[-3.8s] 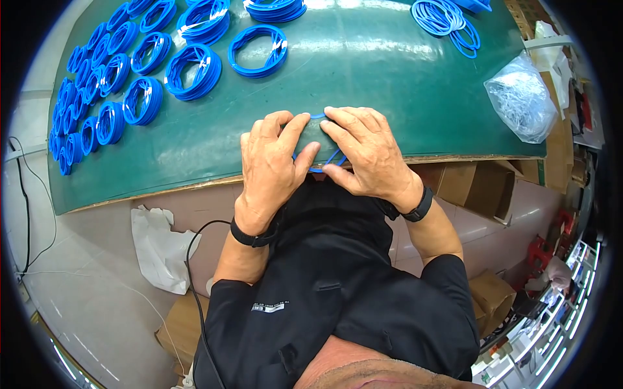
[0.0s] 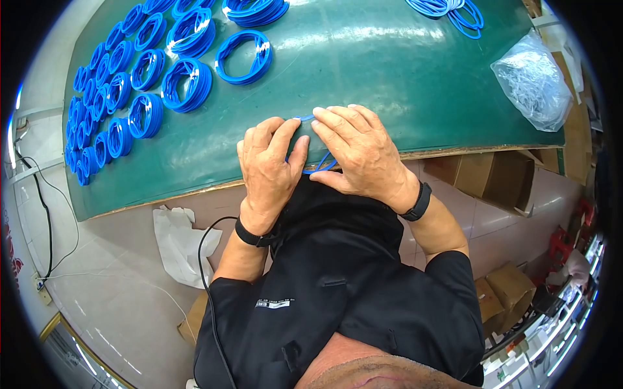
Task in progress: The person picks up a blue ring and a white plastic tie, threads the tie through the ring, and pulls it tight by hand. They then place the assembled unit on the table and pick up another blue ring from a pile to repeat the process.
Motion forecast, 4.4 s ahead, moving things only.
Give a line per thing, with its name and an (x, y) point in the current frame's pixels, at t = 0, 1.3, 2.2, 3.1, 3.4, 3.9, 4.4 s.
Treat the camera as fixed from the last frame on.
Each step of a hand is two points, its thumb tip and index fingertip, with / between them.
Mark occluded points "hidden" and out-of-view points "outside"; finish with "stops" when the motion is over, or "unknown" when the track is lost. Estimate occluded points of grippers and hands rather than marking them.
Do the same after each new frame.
left hand: (301, 142)/(296, 122) (303, 160)/(289, 135) (306, 173)/(286, 141) (310, 173)/(284, 125) (310, 173)/(287, 128) stops

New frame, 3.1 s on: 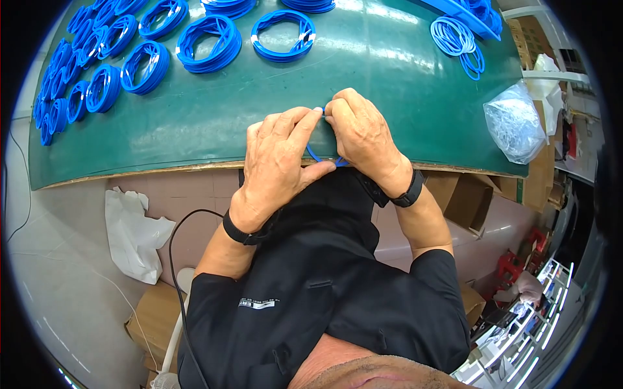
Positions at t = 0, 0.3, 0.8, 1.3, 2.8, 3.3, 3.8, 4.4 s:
thin translucent white strip: hidden hidden (330, 127) (334, 133) (380, 151) (380, 162) (387, 171) (422, 182)
right hand: (334, 119)/(333, 116) (333, 120)/(334, 116) (342, 129)/(343, 124) (353, 134)/(348, 126) (394, 159)/(394, 155) (400, 171)/(398, 168) (415, 180)/(413, 178) (450, 171)/(447, 167)

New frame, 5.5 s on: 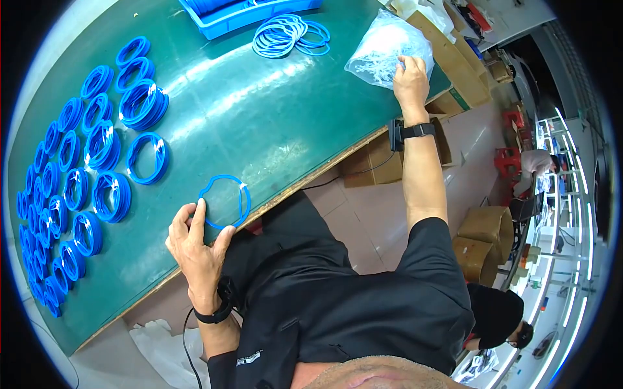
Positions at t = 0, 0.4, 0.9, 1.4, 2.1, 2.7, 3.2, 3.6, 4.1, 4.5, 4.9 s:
blue rubber ring: (225, 201) (224, 202) (228, 200) (230, 202) (195, 172) (144, 159) stops
left hand: (229, 231)/(199, 203) (228, 230)/(199, 203) (234, 230)/(203, 204) (233, 234)/(207, 211) (217, 236)/(184, 212) (217, 237)/(189, 213) (219, 236)/(191, 213) (223, 234)/(195, 211) (224, 229)/(194, 208) (225, 226)/(194, 208) (225, 223)/(195, 206)
right hand: (396, 66)/(399, 59) (400, 71)/(409, 60) (275, 195)/(265, 174) (256, 225)/(243, 220) (216, 195)/(207, 192) (157, 174)/(151, 171) (157, 176)/(151, 172) (225, 97)/(224, 87) (279, 57)/(282, 49) (280, 37)/(289, 29) (276, 34)/(288, 28)

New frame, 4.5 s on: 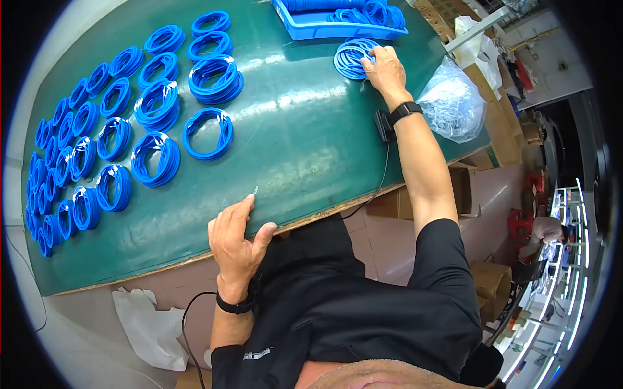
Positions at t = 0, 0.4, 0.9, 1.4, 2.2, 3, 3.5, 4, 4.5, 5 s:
blue rubber ring: hidden (357, 61) (341, 89) (292, 191) (280, 208) stops
left hand: (279, 224)/(251, 198) (278, 221)/(252, 196) (278, 221)/(252, 196) (277, 222)/(257, 197) (275, 223)/(258, 197) (271, 206)/(260, 188) (267, 206)/(260, 190) stops
right hand: (360, 60)/(369, 55) (356, 56)/(367, 53) (346, 74)/(356, 73) (290, 172)/(295, 161) (285, 235)/(286, 188) (276, 237)/(278, 188) unknown

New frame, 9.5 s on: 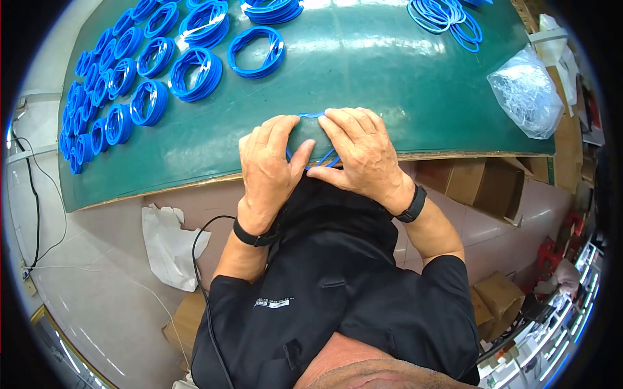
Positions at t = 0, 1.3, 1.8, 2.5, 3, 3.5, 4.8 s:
thin translucent white strip: hidden hidden hidden (302, 119) (307, 123) (309, 133) (336, 161)
left hand: (308, 145)/(298, 125) (313, 171)/(293, 135) stops
right hand: (312, 171)/(325, 120) (316, 119)/(311, 116) (320, 124)/(311, 120) (315, 127)/(309, 118) (318, 124)/(315, 120) (323, 134)/(318, 127) (352, 165)/(350, 161)

